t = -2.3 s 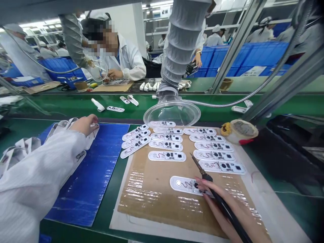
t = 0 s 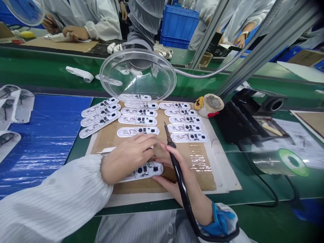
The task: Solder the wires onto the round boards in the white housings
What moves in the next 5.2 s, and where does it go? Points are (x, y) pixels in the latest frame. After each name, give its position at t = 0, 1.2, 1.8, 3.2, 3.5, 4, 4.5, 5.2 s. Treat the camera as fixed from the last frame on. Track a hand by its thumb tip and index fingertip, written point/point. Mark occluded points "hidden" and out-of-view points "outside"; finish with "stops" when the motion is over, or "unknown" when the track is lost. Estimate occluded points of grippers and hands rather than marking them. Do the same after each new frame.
black soldering iron: (178, 172) (229, 181) (228, 183) (234, 185) (178, 184) (223, 187) (225, 188) (245, 169)
white oval plate with circuit board: (139, 171) (138, 168) (138, 168) (137, 167) (140, 170) (135, 164) (134, 165) (136, 167)
white plastic housing with wires: (119, 150) (134, 152) stops
left hand: (152, 152)/(154, 155) (153, 163)/(154, 168) (152, 163)/(154, 168) (153, 163)/(155, 167) (144, 177)/(155, 176) (147, 170)/(150, 172) (148, 169)/(148, 174) (140, 172)/(152, 165)
right hand: (154, 178)/(164, 146) (200, 170)/(193, 171) (196, 172)/(191, 172) (212, 173)/(204, 164) (153, 184)/(164, 152) (190, 167)/(191, 154) (188, 178)/(185, 178) (239, 160)/(227, 161)

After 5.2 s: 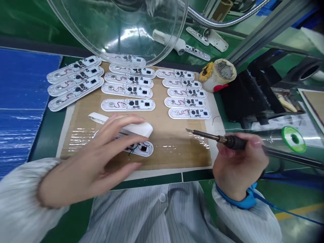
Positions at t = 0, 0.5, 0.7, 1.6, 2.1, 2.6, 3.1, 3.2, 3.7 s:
black soldering iron: (256, 147) (309, 135) (252, 126) (237, 163) (234, 163) (230, 169) (239, 163) (240, 163) (237, 172)
left hand: (131, 151)/(146, 142) (135, 149)/(149, 150) (141, 146)/(152, 150) (136, 144)/(140, 148) (137, 143)/(139, 149) (138, 144)/(140, 148) (136, 143)/(143, 147) (138, 143)/(144, 147) (137, 144)/(141, 148)
right hand: (251, 137)/(234, 138) (276, 101)/(272, 92) (235, 97)/(237, 85) (190, 150)/(183, 151) (189, 149)/(181, 150) (188, 153)/(182, 153) (221, 149)/(203, 152) (220, 149)/(201, 152) (199, 155)/(188, 156)

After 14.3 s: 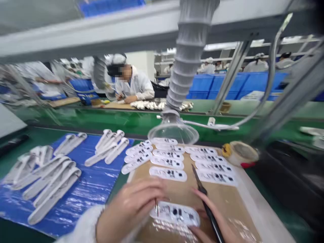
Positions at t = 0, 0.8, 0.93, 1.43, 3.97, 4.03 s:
black soldering iron: hidden (245, 239) (288, 242) outside hidden hidden
left hand: (158, 197)/(166, 198) (179, 204)/(182, 210) (180, 205)/(183, 210) (182, 204)/(183, 211) unknown

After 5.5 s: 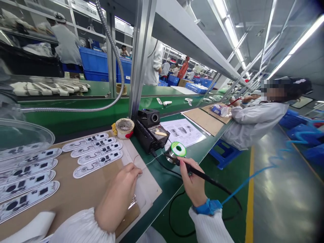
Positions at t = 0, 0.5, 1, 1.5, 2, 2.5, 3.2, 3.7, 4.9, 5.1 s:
black soldering iron: (200, 174) (183, 190) (127, 206) (119, 212) (106, 227) (115, 219) (121, 215) (123, 210) (120, 207) (120, 208)
white plastic housing with wires: (28, 229) (28, 229) (28, 229) outside outside outside outside outside outside outside
thin piece of solder wire: (149, 163) (74, 207) hidden outside outside hidden hidden hidden hidden hidden
right hand: (184, 162)/(179, 160) (169, 177)/(161, 177) (110, 201)/(100, 212) (97, 220)/(88, 221) (81, 232)/(77, 233) (86, 226)/(82, 228) (89, 223)/(84, 226) (101, 213)/(92, 219) stops

